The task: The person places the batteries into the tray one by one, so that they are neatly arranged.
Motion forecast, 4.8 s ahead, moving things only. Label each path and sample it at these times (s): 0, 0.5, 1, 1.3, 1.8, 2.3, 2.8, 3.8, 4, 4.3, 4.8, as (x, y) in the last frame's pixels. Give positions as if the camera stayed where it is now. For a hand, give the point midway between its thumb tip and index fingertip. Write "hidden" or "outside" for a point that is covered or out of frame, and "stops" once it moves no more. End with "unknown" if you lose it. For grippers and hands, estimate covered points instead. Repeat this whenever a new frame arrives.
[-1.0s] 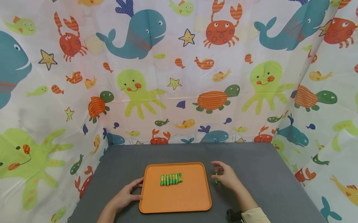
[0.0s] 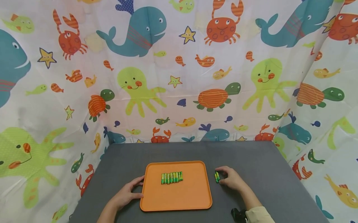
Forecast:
green and yellow battery: (218, 176) (220, 177) (218, 172) (213, 169) (196, 168) (186, 175) stops
green and yellow battery: (216, 178) (216, 178) (216, 178) (216, 178) (216, 178) (216, 178) (216, 178) (216, 178) (216, 178) (216, 179) (210, 173)
right hand: (218, 176) (219, 176) (217, 171) (212, 168) (196, 167) (186, 174) (186, 173) (215, 177) (216, 180) (215, 179) (210, 171)

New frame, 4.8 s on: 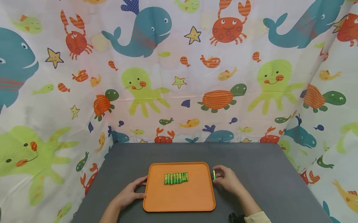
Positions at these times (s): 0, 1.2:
green and yellow battery: (214, 175) (189, 177)
right hand: (213, 173) (189, 177)

